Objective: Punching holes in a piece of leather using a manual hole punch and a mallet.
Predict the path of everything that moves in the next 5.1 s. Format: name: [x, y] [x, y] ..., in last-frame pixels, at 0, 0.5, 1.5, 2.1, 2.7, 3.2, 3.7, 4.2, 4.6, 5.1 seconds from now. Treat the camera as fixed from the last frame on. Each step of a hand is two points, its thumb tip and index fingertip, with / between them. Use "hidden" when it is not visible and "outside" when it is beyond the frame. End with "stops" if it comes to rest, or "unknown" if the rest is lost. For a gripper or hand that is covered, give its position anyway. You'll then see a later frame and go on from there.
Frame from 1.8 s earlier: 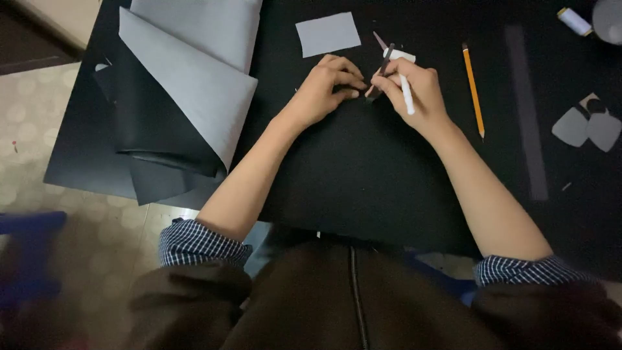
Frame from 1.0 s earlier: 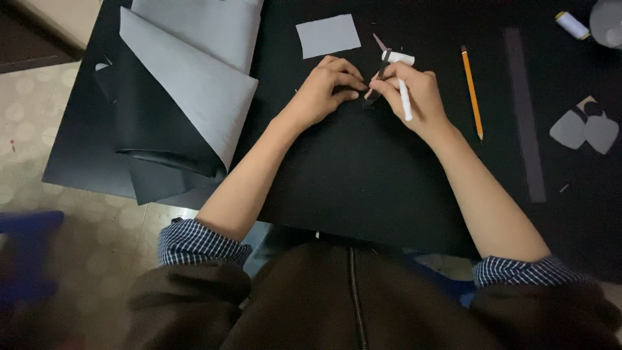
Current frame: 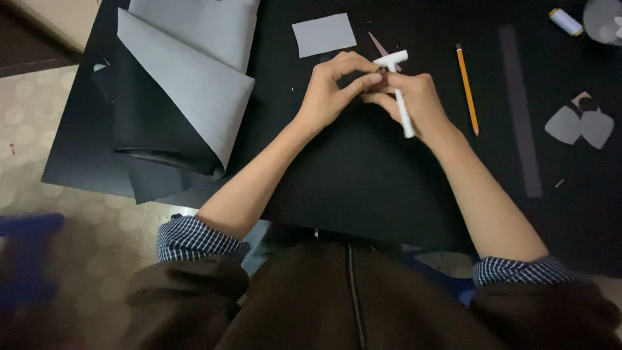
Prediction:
white mallet: [398, 89] [420, 72] [455, 27] [379, 43] [395, 28] [403, 52] [387, 76] [437, 36] [493, 10] [405, 59]
left hand: [377, 77]/[381, 74] [375, 89]/[380, 75] [369, 92]/[364, 87] [369, 91]/[361, 88] [371, 94]/[366, 90] [370, 93]/[370, 88] stops
right hand: [363, 104]/[363, 86] [392, 78]/[389, 58] [484, 45]/[465, 27] [393, 74]/[384, 60] [409, 67]/[401, 54] [421, 100]/[418, 81] [399, 112]/[414, 109] [446, 93]/[438, 90] [482, 65]/[470, 68] [426, 93]/[425, 106]

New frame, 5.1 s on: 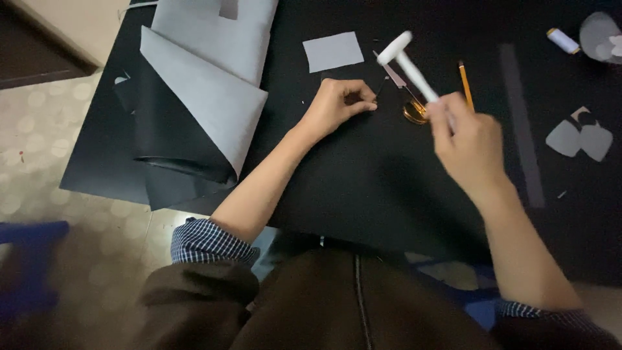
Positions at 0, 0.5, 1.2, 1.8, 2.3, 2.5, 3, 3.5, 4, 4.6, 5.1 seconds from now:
white mallet: [412, 74] [408, 76] [432, 55] [405, 91] [417, 72] [396, 84] [433, 59] [424, 73] [413, 73] [372, 92] [363, 104]
left hand: [378, 105]/[378, 101] [376, 105]/[376, 98] [376, 104]/[376, 99] [376, 104]/[377, 99] [376, 104]/[376, 99] [375, 105]/[375, 101] [376, 104]/[376, 100] [376, 102]/[376, 98] [377, 103]/[376, 98] [357, 102]/[361, 97] [359, 109]/[370, 86]
right hand: [432, 106]/[430, 118] [418, 116]/[423, 127] [445, 100]/[431, 111] [416, 121]/[418, 134] [436, 110]/[426, 123] [413, 115]/[411, 125] [437, 96]/[420, 93] [441, 100]/[427, 114] [436, 98]/[423, 103] [369, 93]/[376, 102] [366, 99]/[368, 101]

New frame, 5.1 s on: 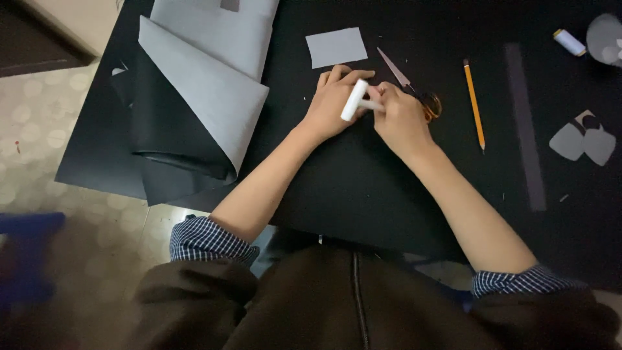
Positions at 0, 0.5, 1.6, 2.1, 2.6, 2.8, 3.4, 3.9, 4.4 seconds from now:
white mallet: [366, 103] [370, 102] [433, 69] [405, 83] [392, 91] [392, 91] [392, 92] [402, 86] [423, 80]
left hand: [362, 109]/[374, 85] [367, 109]/[376, 77] [373, 103]/[374, 85] [372, 103]/[375, 85] [359, 73]/[361, 66] [294, 34]/[303, 27] [367, 104]/[373, 93] stops
right hand: [370, 98]/[372, 100] [374, 102]/[372, 90] [413, 70]/[399, 91] [394, 85]/[391, 93] [388, 98]/[393, 96] [391, 97]/[393, 97] [387, 97]/[389, 100] [392, 88]/[391, 96] [401, 81]/[395, 90]

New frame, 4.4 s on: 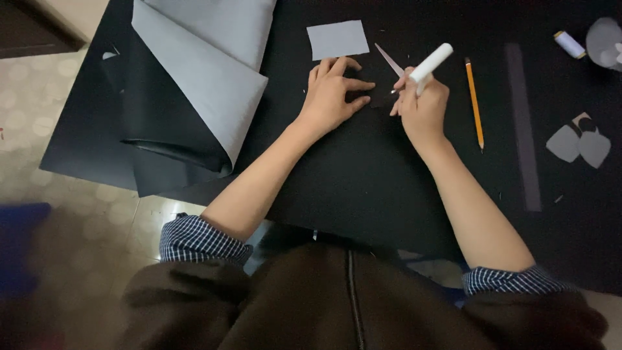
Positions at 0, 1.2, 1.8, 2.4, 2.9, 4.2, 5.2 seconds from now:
white mallet: [425, 76] [397, 86] [390, 92] [384, 91] [428, 100] [387, 69] [361, 89]
dark metal hole punch: [400, 86] [398, 83] hidden hidden hidden [390, 70] [374, 77]
black leather piece: [359, 93] [359, 93] [359, 93] [359, 93] [359, 93] [356, 80] [352, 82]
left hand: [368, 99]/[374, 84] [370, 101]/[374, 84] [369, 99]/[373, 86] [394, 93]/[400, 73] [406, 99]/[413, 88] [374, 97]/[373, 87] [364, 92]/[370, 83]
right hand: [403, 76]/[396, 85] [391, 88]/[396, 98] [389, 93]/[396, 101] [384, 96]/[380, 92] [438, 116]/[429, 112] [383, 73]/[386, 92] [380, 91]/[379, 90]

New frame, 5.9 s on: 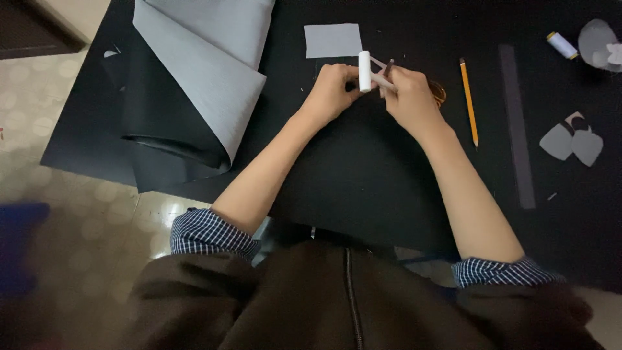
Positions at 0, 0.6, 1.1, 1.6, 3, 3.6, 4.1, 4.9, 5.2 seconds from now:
white mallet: [377, 79] [381, 77] [385, 77] [423, 75] [423, 63] [424, 61] [436, 57] [391, 62] [386, 68]
dark metal hole punch: [387, 72] [390, 70] [388, 71] [385, 78] [386, 79] [386, 80] [386, 79] [382, 86] hidden
left hand: [373, 87]/[376, 83] [375, 95]/[374, 84] [376, 96]/[375, 81] [375, 99]/[377, 86] [376, 101]/[375, 90] [375, 101]/[375, 91] [376, 100]/[375, 90] [370, 98]/[375, 87] [369, 100]/[373, 89]
right hand: [379, 88]/[377, 88] [384, 82]/[393, 94] [389, 85]/[385, 83] [440, 107]/[428, 105] [440, 100]/[434, 99] [432, 105]/[427, 106] [439, 98]/[430, 93] [384, 78]/[383, 85] [385, 89]/[381, 91]

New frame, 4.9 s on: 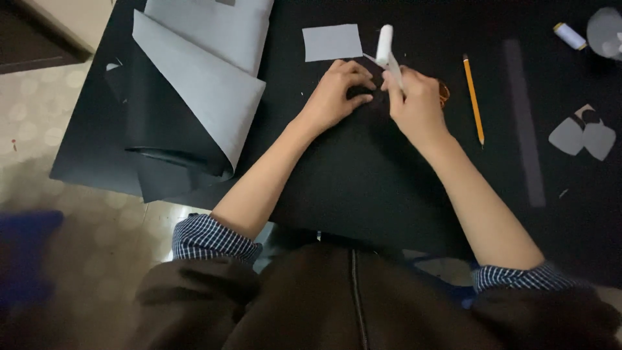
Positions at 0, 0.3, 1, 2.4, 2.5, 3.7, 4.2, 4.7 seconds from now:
white mallet: [391, 61] [386, 68] [373, 78] [375, 89] [386, 80] [495, 53] [426, 64] [402, 76]
dark metal hole punch: [383, 86] hidden hidden hidden [393, 91] [452, 82] [409, 115] [399, 122]
black leather piece: [354, 89] [354, 89] [354, 89] [354, 89] [356, 89] [371, 90] [377, 104] [380, 105]
left hand: [371, 98]/[376, 87] [370, 100]/[374, 89] [368, 97]/[371, 85] [360, 93]/[352, 89] [375, 100]/[354, 84] [375, 84]/[367, 84] [384, 113]/[380, 105] [378, 119]/[376, 96]
right hand: [384, 78]/[383, 84] [385, 89]/[381, 91] [381, 96]/[378, 98] [381, 103]/[378, 106] [385, 95]/[381, 97] [463, 61]/[450, 84] [406, 88]/[392, 100] [388, 102]/[386, 109]

